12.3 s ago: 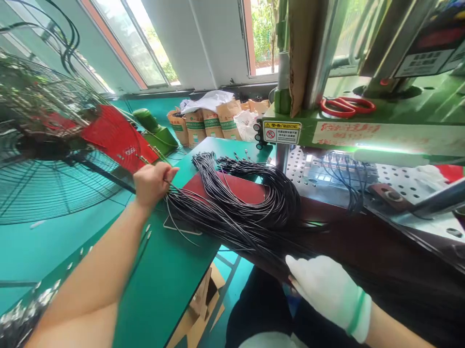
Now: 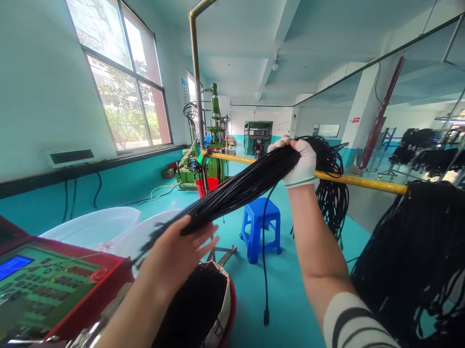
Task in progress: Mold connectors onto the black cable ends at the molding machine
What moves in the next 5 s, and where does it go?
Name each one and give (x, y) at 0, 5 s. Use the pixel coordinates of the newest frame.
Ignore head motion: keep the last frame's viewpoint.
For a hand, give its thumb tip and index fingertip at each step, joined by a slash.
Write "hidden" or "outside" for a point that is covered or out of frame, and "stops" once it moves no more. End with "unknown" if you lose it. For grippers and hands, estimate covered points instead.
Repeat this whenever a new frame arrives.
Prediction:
black cable bundle with molded plugs: (287, 158) (323, 206)
right hand: (292, 142)/(290, 139) (327, 184)/(324, 178)

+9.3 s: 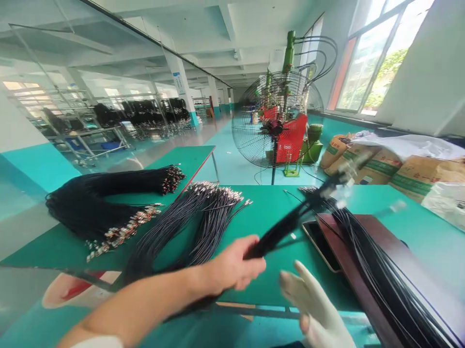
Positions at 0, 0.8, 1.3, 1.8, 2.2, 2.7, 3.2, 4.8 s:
small bunch of black cables with metal connectors: (251, 253) (286, 281) (289, 283) (287, 288) (291, 288) (298, 305) (287, 300) outside
left hand: (268, 263)/(260, 257) (309, 274)/(303, 275) (310, 273)/(304, 276) (305, 276)/(299, 277) (317, 276)/(312, 271) (319, 293)/(313, 293) (321, 284)/(320, 284) (280, 343)/outside
right hand: (311, 310)/(297, 260) (316, 262)/(306, 253) (320, 258)/(317, 249) (324, 259)/(323, 259) (320, 264)/(320, 269) (351, 267)/(348, 275) (341, 276)/(322, 269) outside

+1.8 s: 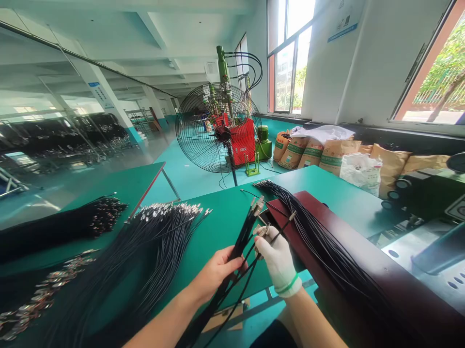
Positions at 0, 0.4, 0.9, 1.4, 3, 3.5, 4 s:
small bunch of black cables with metal connectors: (231, 274) (234, 272) (241, 283) (232, 283) outside outside outside
left hand: (245, 256)/(244, 260) (251, 252)/(253, 250) (256, 265)/(256, 267) (257, 257)/(259, 257) (240, 324)/(249, 329) unknown
right hand: (257, 236)/(258, 237) (254, 241)/(256, 245) (275, 234)/(276, 241) (269, 244)/(261, 245) (278, 335)/outside unknown

